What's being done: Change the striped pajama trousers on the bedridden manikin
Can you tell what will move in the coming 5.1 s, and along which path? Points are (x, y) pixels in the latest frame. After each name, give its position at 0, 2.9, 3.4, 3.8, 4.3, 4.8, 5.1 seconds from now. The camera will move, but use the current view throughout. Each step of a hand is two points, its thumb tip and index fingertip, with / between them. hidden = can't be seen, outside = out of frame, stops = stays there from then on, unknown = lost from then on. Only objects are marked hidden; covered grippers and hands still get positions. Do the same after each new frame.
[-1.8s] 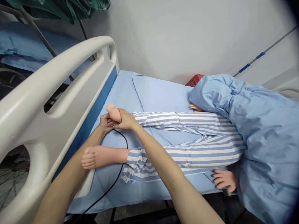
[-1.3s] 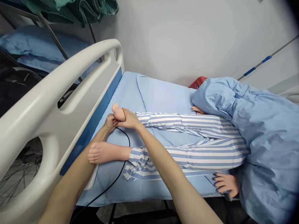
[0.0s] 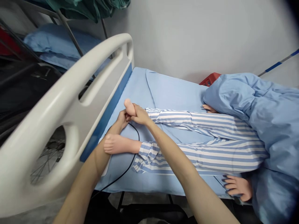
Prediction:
manikin's right leg and foot: (130, 108) (138, 113) stops
left hand: (106, 139)/(110, 140) (112, 130)/(114, 138) unknown
right hand: (129, 117)/(130, 106) (128, 154)/(128, 141) (127, 153)/(128, 139) (129, 151)/(127, 138) (156, 114)/(155, 113) (142, 109)/(141, 110) (146, 110)/(145, 110)

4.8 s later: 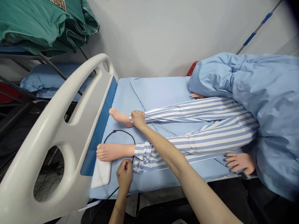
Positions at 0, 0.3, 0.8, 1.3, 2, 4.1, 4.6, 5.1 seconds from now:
blue and white striped pajama trousers: (206, 140) (205, 139) (202, 138) (198, 138) (193, 141) (186, 135) (184, 135) (183, 136)
manikin's right leg and foot: (122, 118) (122, 118) (122, 118) (120, 116) (119, 114) (123, 110) stops
left hand: (130, 162)/(131, 166) (130, 162)/(132, 165) (140, 165)/(141, 171) (142, 121)/(144, 111) (149, 129)/(146, 119) unknown
right hand: (130, 115)/(130, 116) (134, 115)/(134, 115) (178, 107)/(176, 108) (178, 105)/(176, 106) (180, 101)/(177, 102) (191, 151)/(188, 135) stops

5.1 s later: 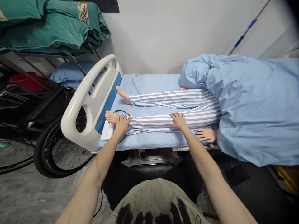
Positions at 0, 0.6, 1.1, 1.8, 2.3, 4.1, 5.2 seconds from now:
blue and white striped pajama trousers: (171, 121) (179, 122) stops
left hand: (128, 125)/(130, 118) (129, 124)/(131, 118) (142, 97)/(138, 99) (143, 88)/(140, 89) (154, 86)/(151, 88) (166, 100)/(162, 102) (140, 114)/(138, 118)
right hand: (170, 125)/(170, 115) (171, 127)/(169, 116) (153, 89)/(157, 92) (154, 85)/(157, 88) (162, 83)/(165, 87) unknown

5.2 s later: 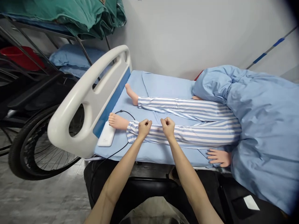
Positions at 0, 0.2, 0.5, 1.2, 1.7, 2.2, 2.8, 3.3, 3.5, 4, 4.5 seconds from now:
manikin's right leg and foot: (133, 96) (133, 96) (133, 96) (133, 96) (133, 96) (131, 92) (126, 99) (128, 102) stops
left hand: (150, 121)/(147, 126) (150, 120)/(147, 126) (152, 120)/(149, 125) (155, 129)/(153, 130) (159, 127)/(154, 128) (149, 103)/(151, 96) (146, 108)/(147, 103) (148, 113)/(149, 106) (149, 125)/(150, 122) stops
right hand: (162, 120)/(166, 125) (168, 122)/(171, 127) (166, 122)/(169, 127) (166, 123)/(168, 127) (173, 150)/(175, 154) (172, 149)/(171, 152) (171, 149)/(171, 152) (172, 149)/(171, 151) (172, 149)/(171, 151) (173, 150)/(171, 152) (161, 133)/(164, 137)

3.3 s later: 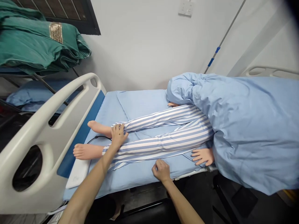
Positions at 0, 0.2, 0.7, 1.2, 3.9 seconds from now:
left hand: (125, 134)/(125, 127) (127, 148)/(127, 144) (126, 149)/(127, 145) (125, 148)/(126, 146) (150, 112)/(146, 117)
right hand: (157, 165)/(157, 168) (157, 166)/(157, 168) (158, 166)/(157, 169) (138, 153)/(142, 157) (170, 105)/(173, 110)

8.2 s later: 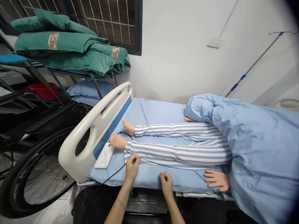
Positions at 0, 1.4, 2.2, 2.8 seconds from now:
left hand: (141, 156)/(137, 163) (158, 119)/(158, 122) (175, 122)/(174, 123) (186, 120)/(186, 122)
right hand: (161, 173)/(165, 182) (164, 115)/(166, 118) unknown

